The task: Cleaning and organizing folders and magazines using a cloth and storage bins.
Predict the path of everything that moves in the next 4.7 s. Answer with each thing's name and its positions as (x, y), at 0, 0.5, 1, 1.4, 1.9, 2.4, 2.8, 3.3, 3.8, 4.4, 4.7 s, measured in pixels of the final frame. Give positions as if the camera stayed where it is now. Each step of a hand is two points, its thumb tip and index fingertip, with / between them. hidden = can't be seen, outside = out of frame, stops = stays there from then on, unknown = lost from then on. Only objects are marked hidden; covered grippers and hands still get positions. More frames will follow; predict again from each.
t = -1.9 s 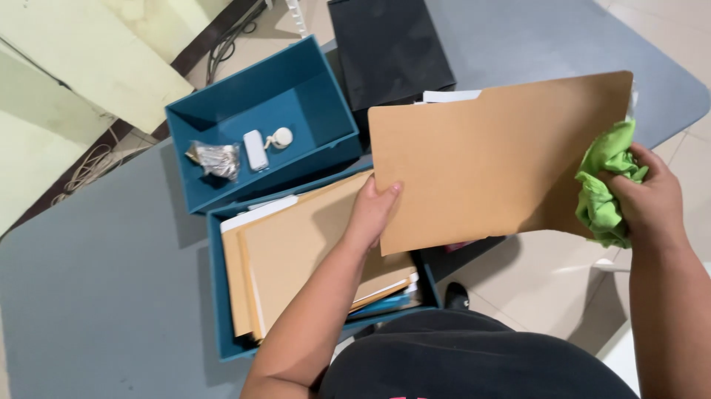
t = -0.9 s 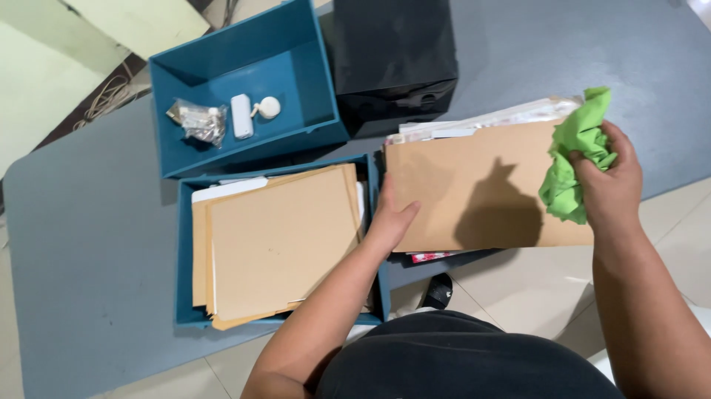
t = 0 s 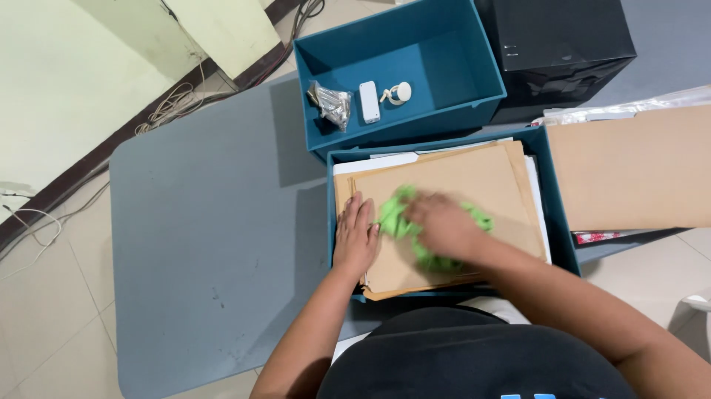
green cleaning cloth: (428, 227) (422, 253) (429, 226) (472, 196) (485, 191) (477, 196) (504, 198) (504, 202) (556, 165) (418, 219) (473, 183)
pale beige manila folder: (447, 219) (447, 219) (469, 215) (464, 215) (457, 213) (460, 214) (445, 221) (437, 219) (437, 161) (452, 214) (442, 215)
left hand: (376, 226)/(367, 201) (373, 214)/(356, 197) (389, 215)/(376, 192) (388, 214)/(383, 194) (384, 214)/(379, 192) (384, 214)/(378, 193) (369, 212)/(370, 196) (368, 209)/(366, 192) (346, 182)/(349, 175) (371, 235)/(381, 239) (370, 233)/(380, 240)
right hand: (422, 236)/(406, 215) (421, 262)/(399, 218) (422, 248)/(407, 212) (465, 200)/(465, 169) (472, 199)/(474, 166) (465, 208)/(471, 174) (494, 202)/(516, 161) (497, 203)/(523, 159) (549, 152)/(553, 124) (420, 231)/(419, 198) (468, 195)/(468, 166)

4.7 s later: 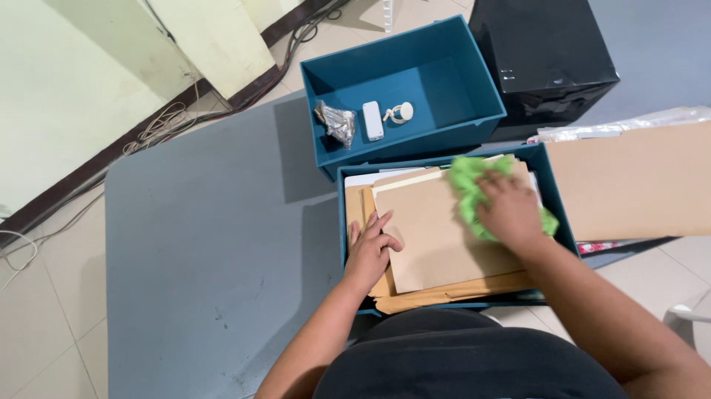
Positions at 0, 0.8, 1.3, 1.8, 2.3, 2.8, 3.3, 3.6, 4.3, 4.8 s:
green cleaning cloth: (485, 195) (458, 229) (530, 217) (567, 221) (681, 194) outside outside outside (428, 259) (496, 206)
pale beige manila folder: (458, 227) (458, 227) (464, 222) (480, 209) (592, 180) (665, 186) (651, 181) (636, 181) stops
left hand: (386, 246)/(396, 253) (384, 248)/(396, 253) (389, 228)/(388, 223) (406, 223)/(406, 202) (513, 203)/(508, 179) (603, 200)/(583, 185) (591, 207)/(560, 188) (597, 201)/(577, 175) (372, 238)/(355, 217) (376, 242)/(366, 218)
right hand: (481, 207)/(480, 179) (459, 246)/(451, 218) (534, 222)/(537, 194) (568, 229)/(583, 194) (689, 206)/(706, 165) outside outside outside (442, 262)/(408, 253) (500, 213)/(493, 190)

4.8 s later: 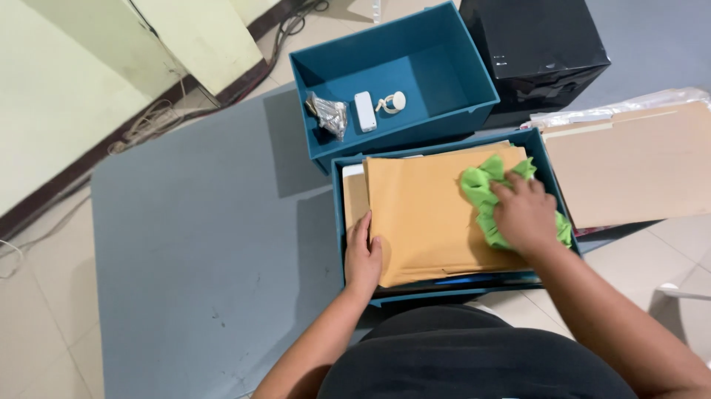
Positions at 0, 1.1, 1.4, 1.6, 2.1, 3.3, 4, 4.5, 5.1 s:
green cleaning cloth: (498, 199) (487, 200) (500, 206) (505, 202) (602, 215) (497, 197) (527, 195) (535, 208) (551, 208)
torn orange-brown envelope: (447, 215) (449, 220) (451, 221) (450, 221) (475, 215) (457, 210) (458, 210) (466, 206) (458, 199)
left hand: (378, 240)/(367, 216) (377, 238)/(369, 217) (379, 237)/(370, 216) (379, 239)/(369, 220) (364, 208)/(357, 205) (394, 239)/(396, 224) (399, 238)/(377, 216) (407, 235)/(412, 225) (397, 222)/(400, 206)
right hand: (502, 206)/(494, 184) (481, 209)/(503, 165) (498, 216)/(517, 183) (515, 210)/(532, 168) (607, 159)/(594, 134) (497, 212)/(490, 181) (529, 201)/(539, 166) (529, 209)/(542, 187) (546, 204)/(552, 177)

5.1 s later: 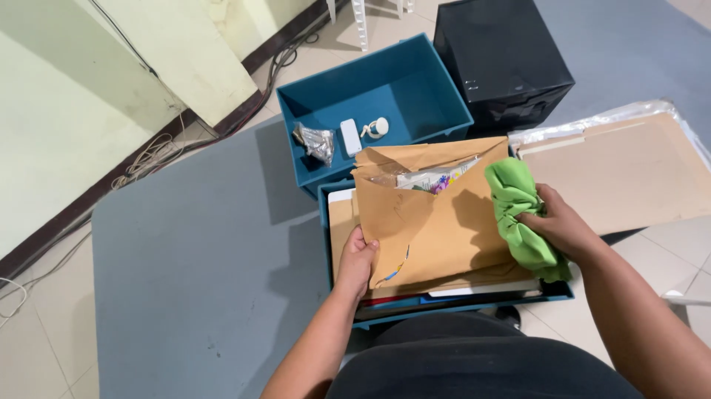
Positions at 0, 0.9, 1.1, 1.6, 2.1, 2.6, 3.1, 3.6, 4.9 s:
green cleaning cloth: (522, 217) (706, 179) (702, 171) (600, 170) (441, 228) (412, 255) (453, 189) (441, 178) (369, 273)
torn orange-brown envelope: (437, 213) (596, 178) (589, 182) (603, 179) stops
flat yellowish-tan envelope: (472, 277) (472, 277) (472, 277) (472, 277) (472, 277) (472, 277) (431, 235) (429, 234) (424, 231)
left hand: (377, 239)/(380, 223) (549, 197)/(528, 173) (553, 199)/(519, 171) (583, 195)/(565, 188) (441, 234)/(416, 205) (374, 243)/(357, 230) (377, 250)/(370, 239) (369, 247)/(366, 239) (363, 260)/(370, 257)
right hand: (517, 214)/(522, 188) (710, 171)/(697, 158) (703, 162)/(694, 154) (619, 145)/(598, 141) (446, 257)/(437, 213) (430, 274)/(413, 246) (459, 210)/(459, 185) (436, 192)/(441, 169) (387, 290)/(362, 249)

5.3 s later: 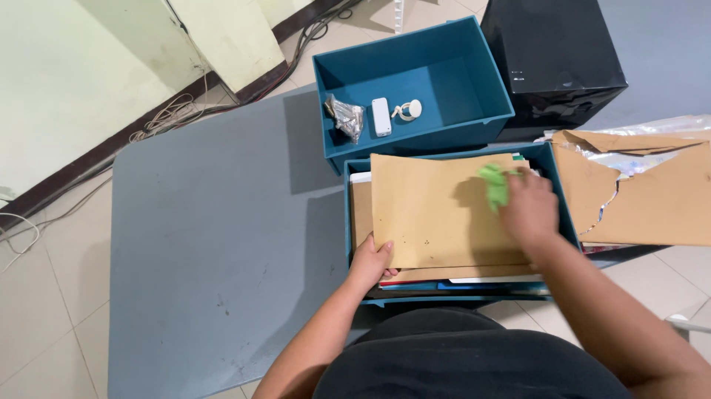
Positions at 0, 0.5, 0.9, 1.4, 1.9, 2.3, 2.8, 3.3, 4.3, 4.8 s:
green cleaning cloth: (495, 185) (468, 180) (393, 205) (529, 211) (581, 203) outside outside outside (510, 182) (438, 211)
flat yellowish-tan envelope: (450, 213) (447, 212) (446, 211) (444, 204) (477, 184) (603, 171) (649, 179) (630, 178) stops
tan folder with handwritten name: (362, 211) (362, 211) (362, 211) (362, 211) (362, 211) (362, 211) (362, 211) (362, 211) (362, 211) (466, 216)
left hand: (391, 242)/(389, 238) (390, 243)/(391, 242) (386, 246)/(388, 241) (382, 239)/(384, 230) (412, 221)/(415, 214) (538, 206)/(532, 198) (595, 208)/(562, 180) (599, 174)/(565, 147) (385, 228)/(373, 212) (383, 228)/(369, 203)
right hand: (498, 206)/(508, 174) (471, 189)/(469, 171) (403, 220)/(393, 196) (524, 201)/(529, 185) (582, 193)/(577, 177) outside outside outside (507, 197)/(506, 177) (446, 227)/(438, 215)

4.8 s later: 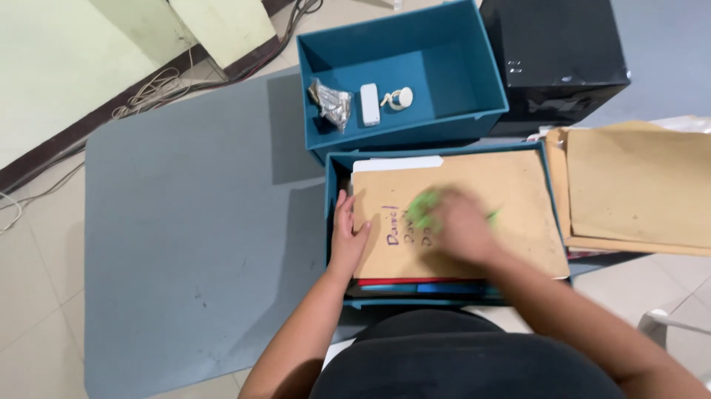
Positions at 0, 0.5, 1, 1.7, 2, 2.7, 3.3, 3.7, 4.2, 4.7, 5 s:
green cleaning cloth: (428, 208) (380, 233) (371, 223) (503, 164) (513, 182) (603, 230) (404, 237) (437, 190) (484, 173) (559, 227) (557, 224)
tan folder with handwritten name: (455, 216) (449, 216) (454, 220) (451, 222) (452, 222) (454, 191) (439, 212) (444, 213) (445, 214) (402, 189) (417, 160)
left hand: (369, 223)/(356, 197) (344, 213)/(346, 194) (339, 211)/(344, 197) (359, 220)/(348, 198) (354, 204)/(350, 188) (342, 197)/(339, 197) (345, 213)/(347, 204) (354, 220)/(354, 203) (367, 221)/(360, 210) (328, 213)/(324, 195) (347, 192)/(341, 164)
right hand: (435, 226)/(427, 213) (378, 252)/(367, 234) (373, 239)/(362, 220) (492, 174)/(493, 155) (508, 196)/(516, 156) (602, 230)/(592, 194) (398, 273)/(390, 222) (428, 208)/(435, 188) (475, 181)/(484, 158) (561, 213)/(565, 181) (567, 199)/(541, 201)

